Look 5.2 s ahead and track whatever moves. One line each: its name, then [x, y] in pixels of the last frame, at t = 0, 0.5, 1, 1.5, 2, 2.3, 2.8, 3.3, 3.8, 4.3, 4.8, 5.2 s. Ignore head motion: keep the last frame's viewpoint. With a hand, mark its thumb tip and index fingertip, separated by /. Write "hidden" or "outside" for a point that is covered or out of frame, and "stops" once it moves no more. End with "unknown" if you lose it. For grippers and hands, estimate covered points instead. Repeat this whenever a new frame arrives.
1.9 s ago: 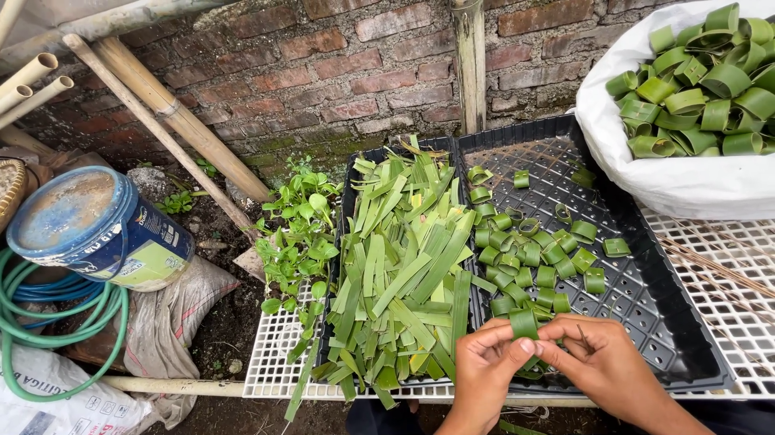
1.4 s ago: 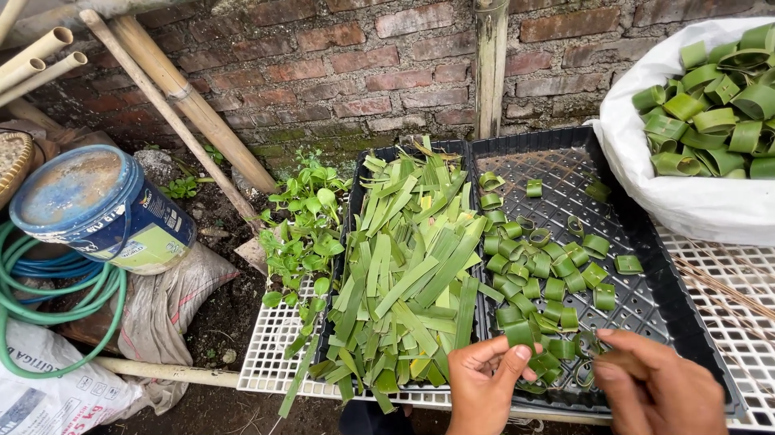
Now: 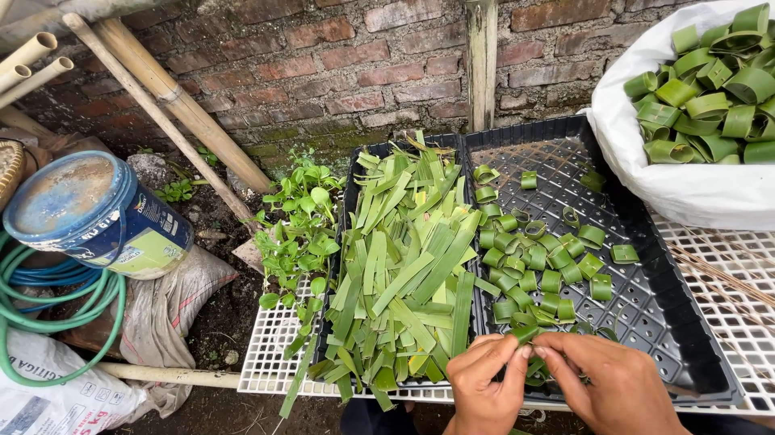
green leaf strip rolled into a ring: [524, 335] [533, 335] [531, 354] [529, 351] [534, 346] [537, 347] [538, 342] [532, 349] [488, 305] hidden hidden hidden
green leaf strip: [401, 285] [401, 285] [401, 285] [401, 285] [401, 285] [401, 285] [401, 285] [401, 285] [401, 285] [401, 285] [417, 264] [401, 262]
thin brown stick: [672, 396] [657, 344] [645, 333] [652, 338] [659, 336] [671, 344] [672, 348] [643, 318] [668, 338] [694, 357] [718, 376] [716, 378]
left hand: [526, 344]/[528, 347] [535, 347]/[542, 333] [529, 358]/[526, 362] [526, 356]/[525, 358] [530, 354]/[535, 353] [531, 354]/[537, 354] [538, 353]/[534, 358] [534, 360]/[533, 363] [495, 320]/[497, 312] [455, 281]/[455, 266] [422, 271]/[412, 253] [404, 276]/[394, 256]
right hand: [546, 356]/[539, 343] [543, 356]/[545, 343] [538, 363]/[546, 366] [545, 365]/[545, 363] [554, 359]/[551, 354] [555, 360]/[552, 355] [555, 359]/[553, 353] [550, 361]/[548, 357] [607, 308]/[596, 303] [608, 311]/[586, 290] [588, 331]/[565, 308] [584, 335]/[566, 315]

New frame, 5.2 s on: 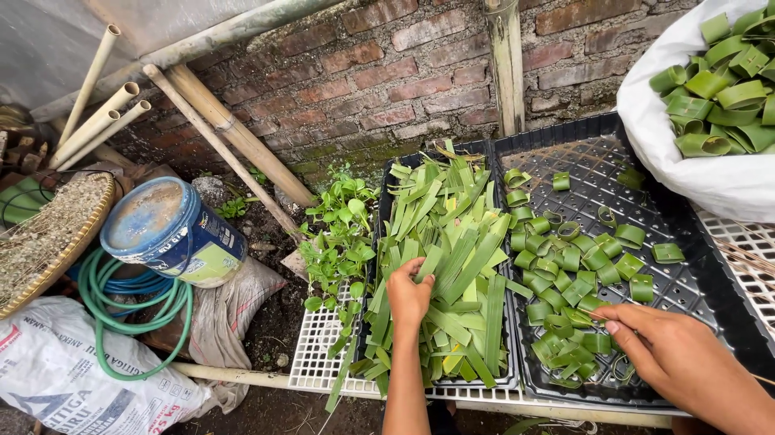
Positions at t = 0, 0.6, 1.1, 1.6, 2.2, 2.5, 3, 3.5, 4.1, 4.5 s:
green leaf strip: [427, 265] [515, 324] [525, 324] [539, 338] [532, 334] [539, 328] [540, 332] [538, 336] [534, 319] [538, 325]
thin brown stick: [753, 376] [672, 394] [562, 339] [620, 422] [621, 417] [621, 415] [626, 419] [628, 421] hidden hidden
left hand: [433, 278]/[423, 260] [512, 301]/[504, 296] [525, 320]/[526, 305] [522, 330]/[539, 333] [518, 326]/[522, 311] [545, 339]/[548, 342] [533, 330]/[539, 334] [533, 330]/[537, 339] [542, 339]/[539, 332] [553, 347]/[553, 341]
right hand: [610, 332]/[593, 313] [553, 366]/[527, 351] [553, 358]/[550, 359] [550, 356]/[552, 366] [558, 350]/[553, 354] [561, 345]/[552, 349] [561, 353]/[554, 352] [559, 358]/[552, 356] [554, 348]/[546, 343] [559, 354]/[559, 359]

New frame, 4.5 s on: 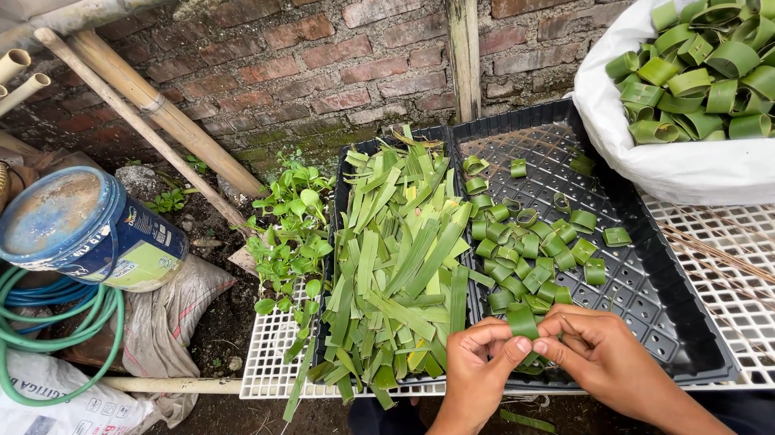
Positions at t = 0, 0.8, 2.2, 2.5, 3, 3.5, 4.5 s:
thin brown stick: hidden [673, 381] [650, 327] [646, 326] [628, 316] [640, 319] [652, 326]
left hand: [529, 339]/[528, 333] [520, 332]/[522, 343] [521, 339]/[519, 316] [523, 342]/[524, 326] [518, 348]/[520, 351] [515, 346]/[513, 342] [524, 343]/[523, 349]
right hand: [535, 346]/[534, 350] [549, 345]/[544, 337] [539, 340]/[542, 341] [533, 342]/[537, 338] [528, 352]/[536, 354] [542, 349]/[539, 343] [539, 349]/[538, 340]

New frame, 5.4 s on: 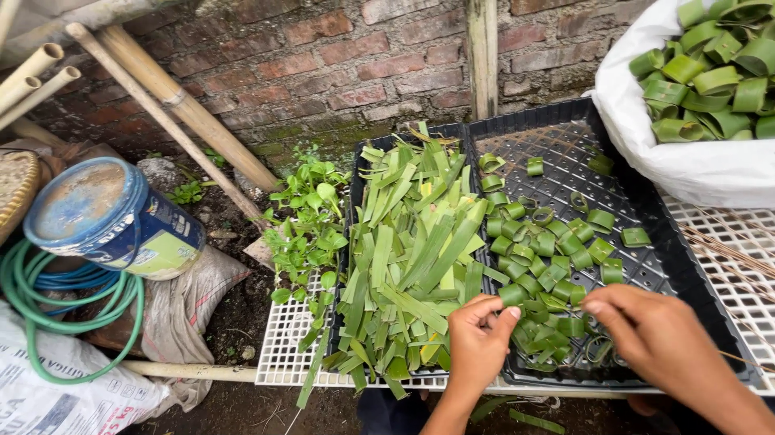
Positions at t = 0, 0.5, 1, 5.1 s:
thin brown stick: [721, 353] [712, 347] [704, 341] hidden
left hand: [518, 309]/[519, 311] [582, 368]/[620, 372] [586, 330]/[645, 314] [494, 275]/[462, 244]
right hand: [590, 310]/[581, 307] [602, 302]/[581, 289] [579, 304]/[560, 288] [746, 337]/[713, 321]

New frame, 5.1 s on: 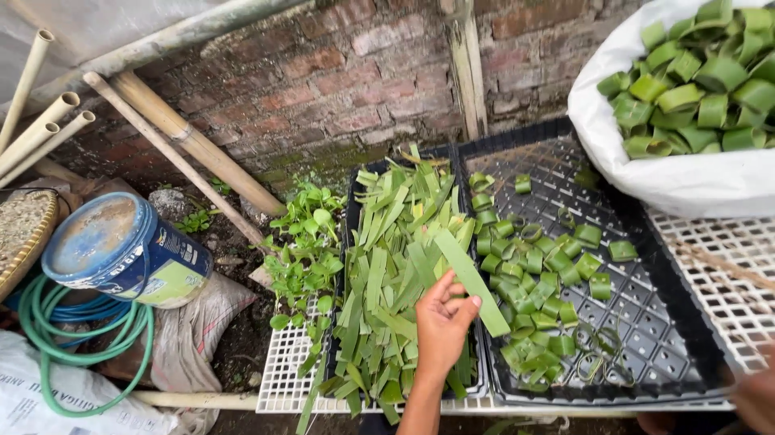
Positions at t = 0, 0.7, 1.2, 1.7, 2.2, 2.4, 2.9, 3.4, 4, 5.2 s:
green leaf strip: [471, 282] [496, 319] [518, 316] [542, 343] [540, 343] [542, 333] [544, 327] [543, 326] [542, 328] [533, 329]
left hand: [478, 298]/[448, 267] [491, 309]/[485, 327] [504, 318]/[509, 331] [511, 333]/[528, 326] [509, 332]/[524, 322] [522, 341]/[524, 338] [537, 338]/[539, 340] [536, 334]/[540, 337] [529, 332]/[536, 335] [527, 332]/[529, 331]
right hand: [715, 357]/[685, 340] [541, 363]/[525, 357] [546, 346]/[540, 317] [552, 346]/[547, 335] [550, 344]/[543, 338] [553, 338]/[545, 330] [557, 332]/[552, 315] [555, 336]/[549, 310] [553, 342]/[564, 316] [546, 348]/[549, 345]

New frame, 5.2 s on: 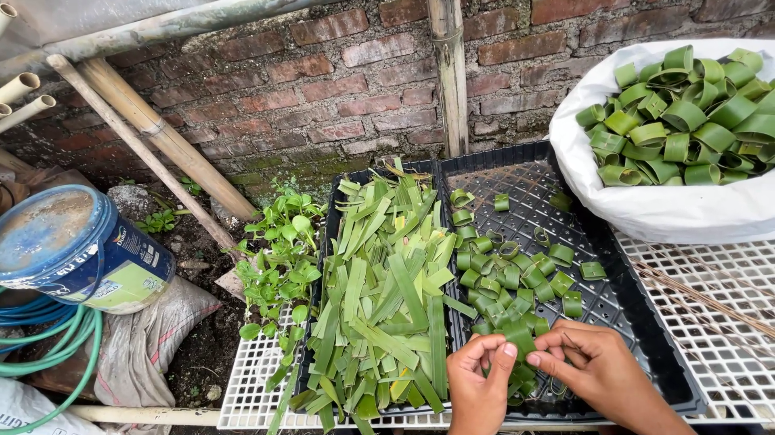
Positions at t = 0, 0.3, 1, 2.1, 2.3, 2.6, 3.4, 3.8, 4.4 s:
green leaf strip: [518, 341] [518, 340] [523, 339] [504, 331] [507, 331] [513, 337] stops
thin brown stick: hidden hidden hidden [645, 375] [648, 377] [646, 390] [654, 416] [651, 415] [647, 359]
left hand: [513, 344]/[514, 343] [519, 348]/[519, 350] [535, 354]/[531, 338] [515, 343]/[521, 345] [519, 346]/[516, 370] [514, 346]/[525, 344] [509, 348]/[520, 356] [509, 348]/[514, 367] [514, 347]/[515, 331]
right hand: [530, 360]/[532, 357] [529, 362]/[536, 361] [529, 361]/[534, 363] [537, 354]/[532, 347] [540, 357]/[538, 351] [535, 360]/[536, 355] [529, 356]/[521, 354] [529, 353]/[534, 363] [525, 355]/[529, 342]

